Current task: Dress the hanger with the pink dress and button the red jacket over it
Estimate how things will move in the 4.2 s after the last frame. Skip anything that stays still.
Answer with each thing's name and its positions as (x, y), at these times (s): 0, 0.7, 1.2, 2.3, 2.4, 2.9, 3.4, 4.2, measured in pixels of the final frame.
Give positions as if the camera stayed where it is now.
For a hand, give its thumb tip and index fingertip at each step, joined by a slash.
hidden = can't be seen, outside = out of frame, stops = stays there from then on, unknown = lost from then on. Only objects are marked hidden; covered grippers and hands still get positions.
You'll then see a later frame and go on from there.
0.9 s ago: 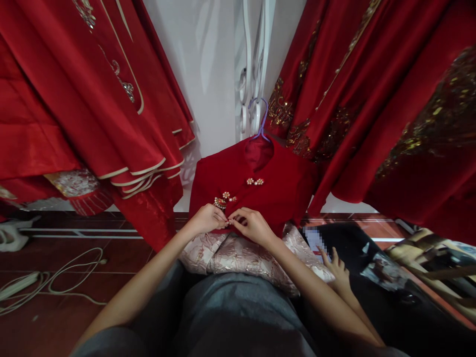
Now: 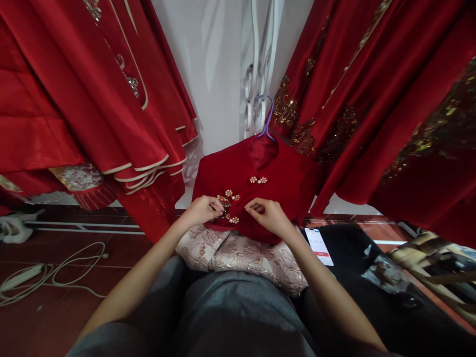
red jacket with gold clasps: (257, 188) (257, 188) (257, 190) (258, 190) (259, 189) (258, 188) (256, 188) (261, 161)
left hand: (221, 215)/(224, 212) (234, 223)/(227, 220) (234, 198)/(235, 196) (265, 183)/(262, 181) (264, 185)/(262, 182) (261, 178)/(256, 178) (255, 178)/(254, 177) (204, 149)/(203, 146)
right hand: (247, 210)/(245, 211) (236, 220)/(238, 218) (255, 231)/(256, 227) (259, 230)/(256, 224) (259, 228)/(256, 222) (255, 215)/(258, 217) (253, 201)/(255, 204) (303, 155)/(310, 158)

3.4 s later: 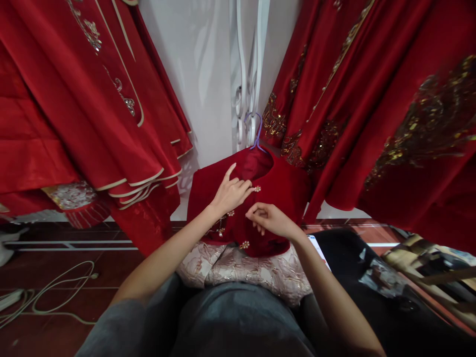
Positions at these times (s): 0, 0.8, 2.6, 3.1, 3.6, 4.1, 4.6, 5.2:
red jacket with gold clasps: (250, 199) (253, 172) (250, 204) stops
pink brocade dress: (242, 267) (242, 267) (251, 249) (254, 250) (255, 251) (251, 245) stops
purple wire hanger: (257, 146) (257, 146) (257, 146) (257, 146) (262, 163) stops
left hand: (249, 189)/(248, 188) (199, 162)/(198, 159) (258, 211)/(255, 211) (254, 212)/(250, 213) (272, 215)/(269, 217) (207, 180)/(207, 181) (189, 184)/(192, 186) (189, 179)/(192, 181)
right hand: (247, 212)/(250, 215) (293, 165)/(300, 168) (326, 190)/(324, 191) (333, 189)/(331, 190) (305, 168)/(302, 169) stops

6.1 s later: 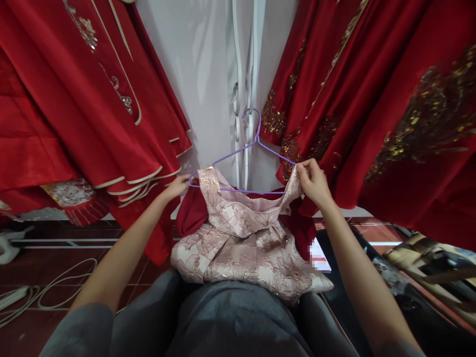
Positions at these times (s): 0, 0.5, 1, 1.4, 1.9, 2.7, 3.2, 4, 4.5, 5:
red jacket with gold clasps: (242, 204) (241, 182) (241, 179) (248, 175) (255, 178) (255, 201) (255, 201) (253, 199) stops
pink brocade dress: (246, 242) (246, 241) (240, 266) stops
purple wire hanger: (255, 157) (257, 157) (255, 145) stops
left hand: (197, 180)/(194, 184) (209, 165)/(206, 169) (201, 161)/(196, 167) (185, 147)/(182, 153) (191, 167)/(187, 169) (247, 200)/(242, 202) (249, 203)/(245, 198) (252, 198)/(251, 201) (254, 198)/(251, 202) (247, 191)/(256, 195)
right hand: (299, 166)/(299, 170) (290, 169)/(296, 180) (275, 188)/(277, 185) (314, 171)/(305, 163) (311, 184)/(321, 178) (260, 198)/(267, 189) (255, 200)/(256, 192) (257, 195)/(255, 187) (256, 197)/(257, 186) (257, 206)/(257, 178)

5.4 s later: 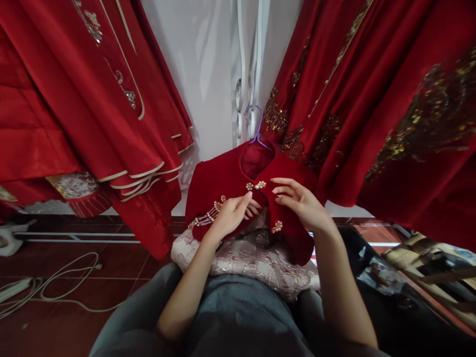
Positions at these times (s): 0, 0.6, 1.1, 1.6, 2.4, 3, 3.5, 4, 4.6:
left hand: (253, 195)/(258, 211) (246, 210)/(243, 210) (230, 211)/(222, 204) (228, 210)/(222, 202) (228, 205)/(226, 200) (225, 217)/(224, 212) (221, 235)/(230, 228) (225, 230)/(226, 225) (225, 228)/(226, 224)
right hand: (277, 199)/(273, 182) (239, 225)/(246, 214) (242, 225)/(247, 218) (230, 217)/(234, 212) (232, 202)/(231, 199) (245, 211)/(241, 212) (252, 230)/(249, 226) (248, 235)/(248, 227) (252, 224)/(248, 217)

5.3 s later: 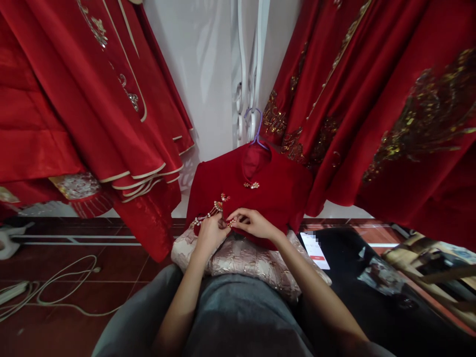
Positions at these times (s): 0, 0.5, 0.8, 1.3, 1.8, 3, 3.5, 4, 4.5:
left hand: (228, 227)/(228, 225) (230, 228)/(229, 224) (228, 227)/(230, 224) (224, 227)/(228, 224) (223, 226)/(226, 224) (224, 206)/(226, 198) (232, 205)/(231, 204) (230, 206)/(230, 205) (234, 203)/(235, 205)
right hand: (233, 224)/(230, 221) (233, 226)/(229, 221) (232, 225)/(229, 220) (233, 225)/(230, 220) (245, 237)/(241, 226) (249, 236)/(248, 235) (253, 241)/(253, 239) stops

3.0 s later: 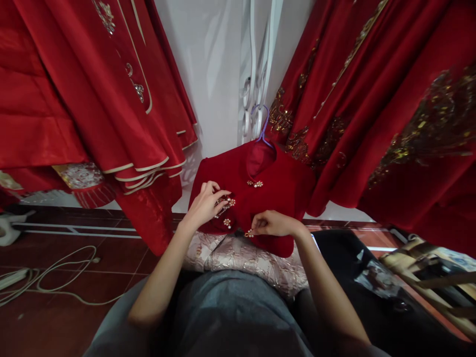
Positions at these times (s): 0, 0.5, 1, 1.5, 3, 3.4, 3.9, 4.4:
red jacket with gold clasps: (254, 193) (255, 193) (255, 193) (256, 192) (255, 195) (256, 195) (256, 195) (258, 164)
left hand: (227, 202)/(229, 195) (235, 202)/(233, 201) (233, 202)/(232, 201) (237, 200)/(238, 201) (257, 181)/(256, 178) (258, 181)/(257, 181) (238, 178)/(234, 177) (220, 160)/(214, 162)
right hand: (251, 233)/(250, 232) (255, 238)/(254, 236) (256, 237)/(255, 237) (257, 236)/(256, 235) (262, 177)/(267, 176) (272, 189)/(274, 186) (263, 177)/(265, 173) (301, 159)/(305, 169)

